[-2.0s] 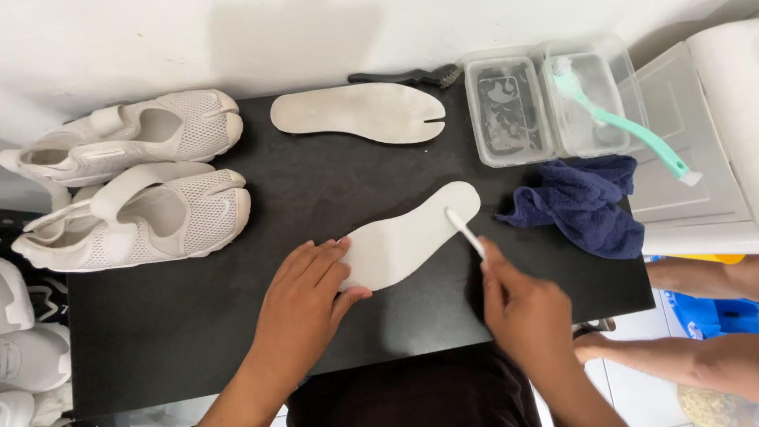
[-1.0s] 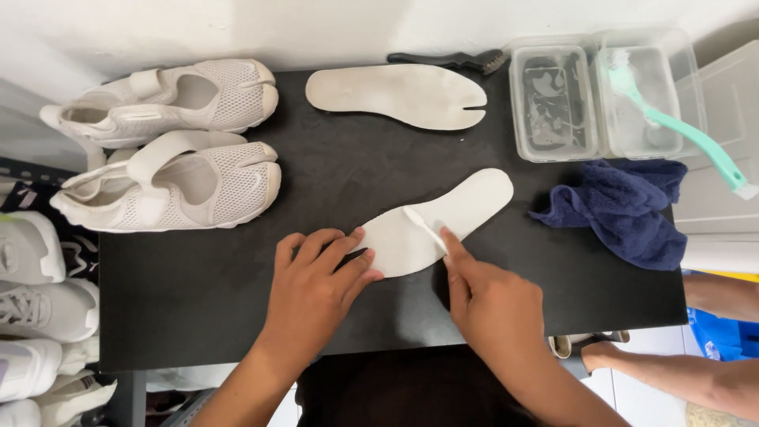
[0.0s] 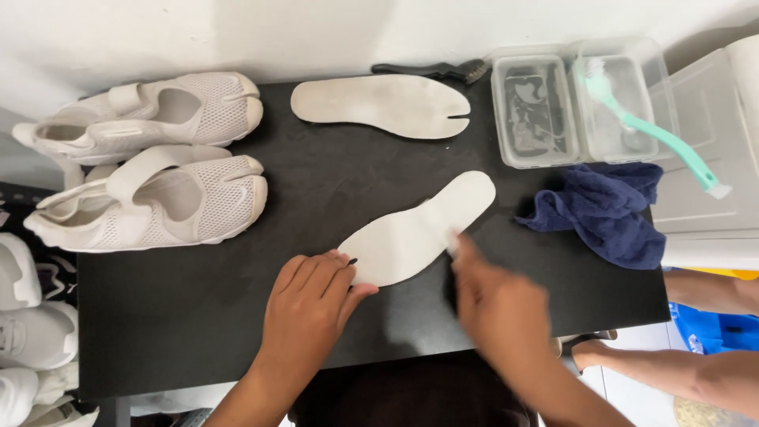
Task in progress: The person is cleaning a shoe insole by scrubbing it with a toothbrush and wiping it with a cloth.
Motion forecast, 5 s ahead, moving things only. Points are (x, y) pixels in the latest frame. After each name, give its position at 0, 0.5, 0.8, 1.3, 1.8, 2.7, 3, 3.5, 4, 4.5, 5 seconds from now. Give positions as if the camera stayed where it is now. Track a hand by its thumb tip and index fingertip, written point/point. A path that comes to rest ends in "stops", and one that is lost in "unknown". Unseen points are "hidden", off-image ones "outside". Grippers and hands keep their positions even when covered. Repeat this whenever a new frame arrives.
white and green toothbrush: (454, 244) (497, 230) (492, 243) (633, 187) (637, 160) (657, 167) (570, 170) (554, 176) (551, 188) (436, 273) (410, 275)
left hand: (378, 285)/(352, 276) (376, 279)/(363, 259) (375, 282)/(364, 258) (379, 287)/(365, 261) (378, 286)/(365, 261) (377, 285)/(364, 262) (376, 285)/(363, 260) (374, 281)/(361, 262) (371, 278)/(356, 268) (369, 281)/(356, 274) (371, 284)/(352, 276)
right hand: (466, 279)/(455, 241) (507, 257)/(504, 228) (503, 266)/(499, 235) (648, 215)/(645, 182) (661, 163)/(654, 174) (691, 182)/(691, 203) (593, 192)/(593, 196) (577, 193)/(578, 197) (577, 212)/(567, 206) (450, 294)/(440, 279) (418, 295)/(410, 275)

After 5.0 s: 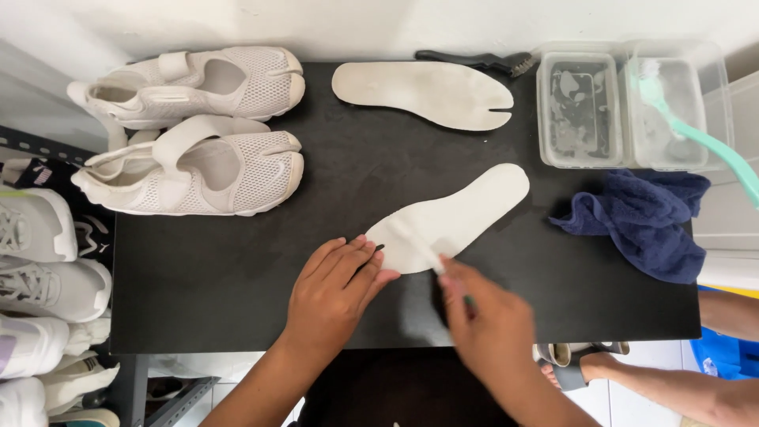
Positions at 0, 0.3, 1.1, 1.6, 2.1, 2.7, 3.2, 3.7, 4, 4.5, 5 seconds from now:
white and green toothbrush: (438, 266) (442, 266) (480, 259) (489, 248) (524, 242) (513, 266) (512, 272) (447, 262) (448, 248) (420, 259) (503, 230)
right hand: (444, 286)/(437, 265) (453, 284)/(442, 280) (493, 281)/(486, 258) (502, 267)/(494, 244) (531, 264)/(531, 244) (524, 286)/(523, 267) (524, 290)/(522, 272) (458, 279)/(451, 259) (457, 268)/(452, 246) (434, 276)/(426, 254) (511, 245)/(510, 230)

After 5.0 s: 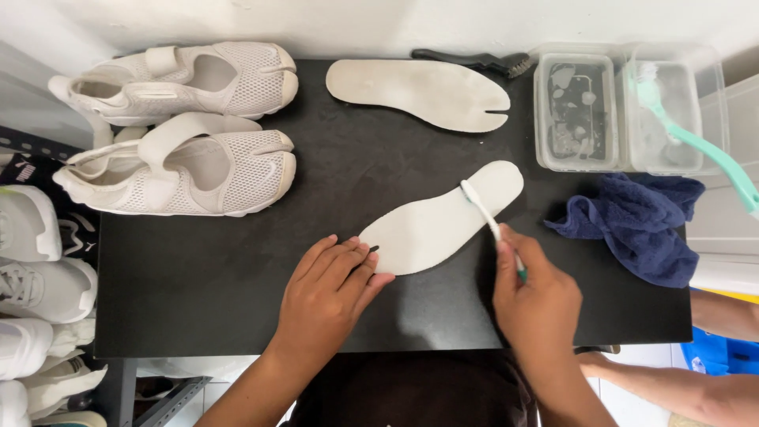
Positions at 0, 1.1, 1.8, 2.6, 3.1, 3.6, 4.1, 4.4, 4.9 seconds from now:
white and green toothbrush: (497, 232) (542, 241) (515, 279) (434, 303) (447, 286) (527, 259) (518, 251) (695, 188) (680, 160)
left hand: (392, 273)/(375, 261) (392, 273)/(376, 261) (392, 273)/(376, 261) (384, 265)/(376, 265) (377, 264)/(375, 265) (386, 263)/(374, 265) stops
right hand: (505, 248)/(504, 233) (546, 259)/(546, 245) (519, 300)/(518, 281) (446, 319)/(438, 297) (460, 306)/(454, 283) (540, 277)/(534, 268) (519, 268)/(517, 254) (696, 194)/(714, 204) (692, 187)/(731, 178)

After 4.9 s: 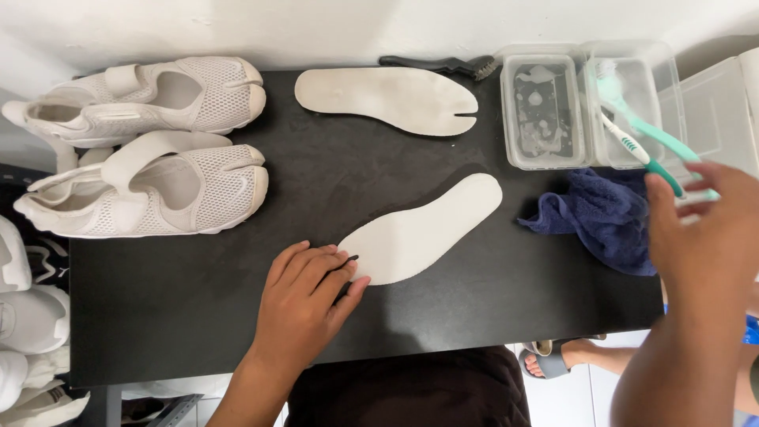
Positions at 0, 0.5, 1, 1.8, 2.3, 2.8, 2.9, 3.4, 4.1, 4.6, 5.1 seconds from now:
dark blue cloth: (599, 217) (574, 221) (508, 233) (475, 204) (445, 213) (452, 216) (442, 226) (405, 254) (440, 288) (414, 238) (547, 235)
right hand: (656, 176)/(692, 166) (538, 269)/(593, 225) (523, 253)/(534, 197) (455, 225)/(449, 183) (413, 237)/(410, 192) (437, 249)/(427, 196) (414, 262)/(402, 212) (409, 259)/(393, 205) (450, 311)/(403, 287) (391, 273)/(369, 226) (534, 239)/(534, 191)

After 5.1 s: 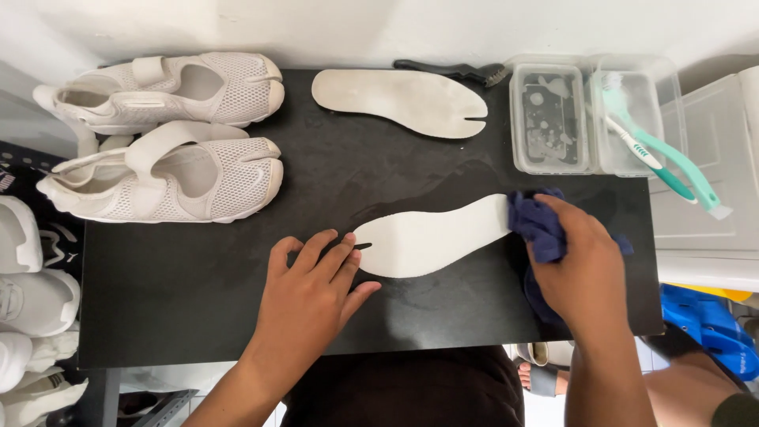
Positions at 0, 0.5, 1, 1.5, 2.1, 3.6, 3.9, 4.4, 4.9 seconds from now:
white split-toe insole: (436, 236) (439, 236) (438, 232) (431, 233) (428, 236) (432, 243) (430, 230) stops
white and green toothbrush: (648, 158) (648, 158) (648, 158) (648, 158) (646, 164) (591, 194) (574, 184) (557, 213) (555, 216)
dark blue cloth: (550, 240) (403, 317) (582, 217) (603, 217) (618, 223) stops
left hand: (377, 280)/(353, 255) (374, 262)/(356, 254) (378, 263)/(371, 224) (369, 273)/(364, 214) (360, 262)/(374, 252) (354, 260)/(367, 243) (361, 264)/(372, 252) stops
right hand: (537, 244)/(539, 198) (393, 342)/(378, 295) (587, 249)/(579, 202) (593, 237)/(596, 207) (658, 179)/(663, 174) (599, 214)/(598, 199) (587, 199)/(587, 193) (555, 233)/(568, 221) (547, 232)/(561, 226)

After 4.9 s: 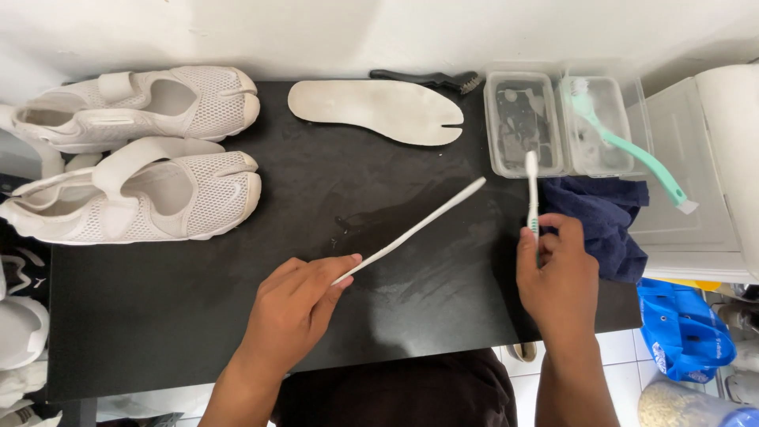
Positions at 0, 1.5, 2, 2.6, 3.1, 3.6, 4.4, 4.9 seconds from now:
white and green toothbrush: (534, 216) (519, 223) (489, 245) (436, 292) (386, 326) (473, 261) (525, 239) (478, 254)
right hand: (526, 232)/(539, 225) (527, 242)/(522, 224) (496, 263)/(494, 241) (440, 303)/(438, 277) (394, 339)/(391, 312) (477, 272)/(478, 252) (528, 255)/(535, 233) (483, 267)/(484, 247)

